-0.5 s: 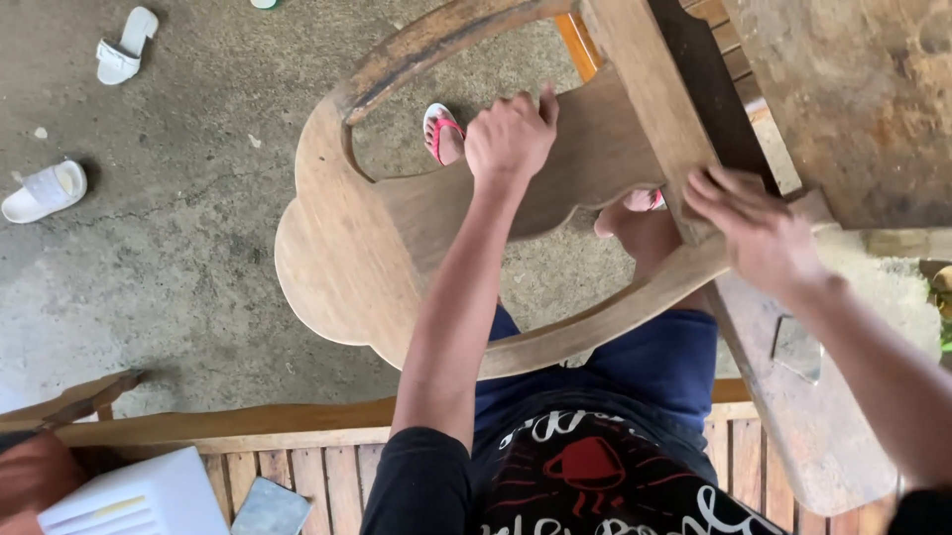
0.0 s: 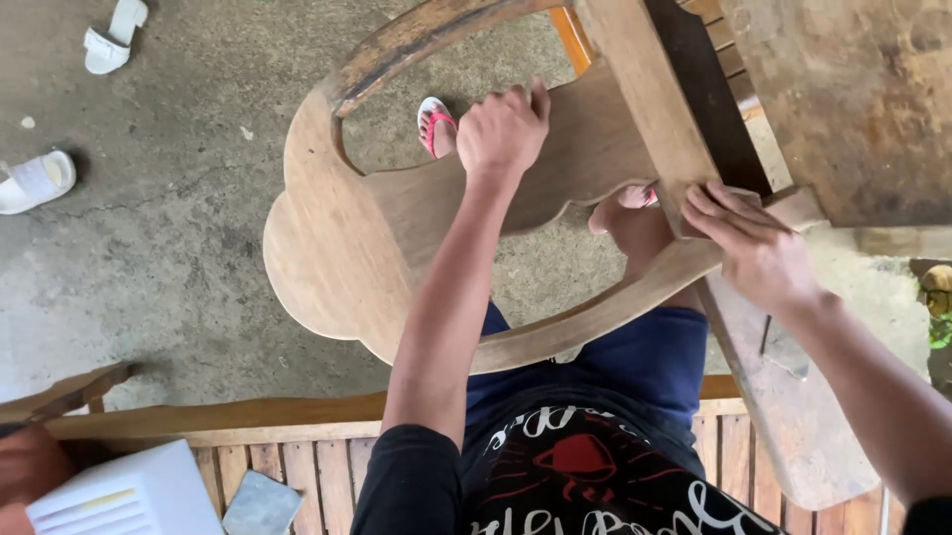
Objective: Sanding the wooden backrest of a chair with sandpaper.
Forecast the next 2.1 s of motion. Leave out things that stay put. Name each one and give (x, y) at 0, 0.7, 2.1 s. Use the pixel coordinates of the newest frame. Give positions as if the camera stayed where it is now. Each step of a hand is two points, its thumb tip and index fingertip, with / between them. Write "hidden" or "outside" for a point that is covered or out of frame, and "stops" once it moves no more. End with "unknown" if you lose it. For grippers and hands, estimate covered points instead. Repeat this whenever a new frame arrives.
reddish-brown sandpaper piece: (735, 204) (712, 167) hidden
left hand: (544, 80)/(523, 127) (542, 79)/(520, 132) (538, 106)/(510, 122)
right hand: (737, 219)/(684, 198) (680, 166)/(730, 140) unknown

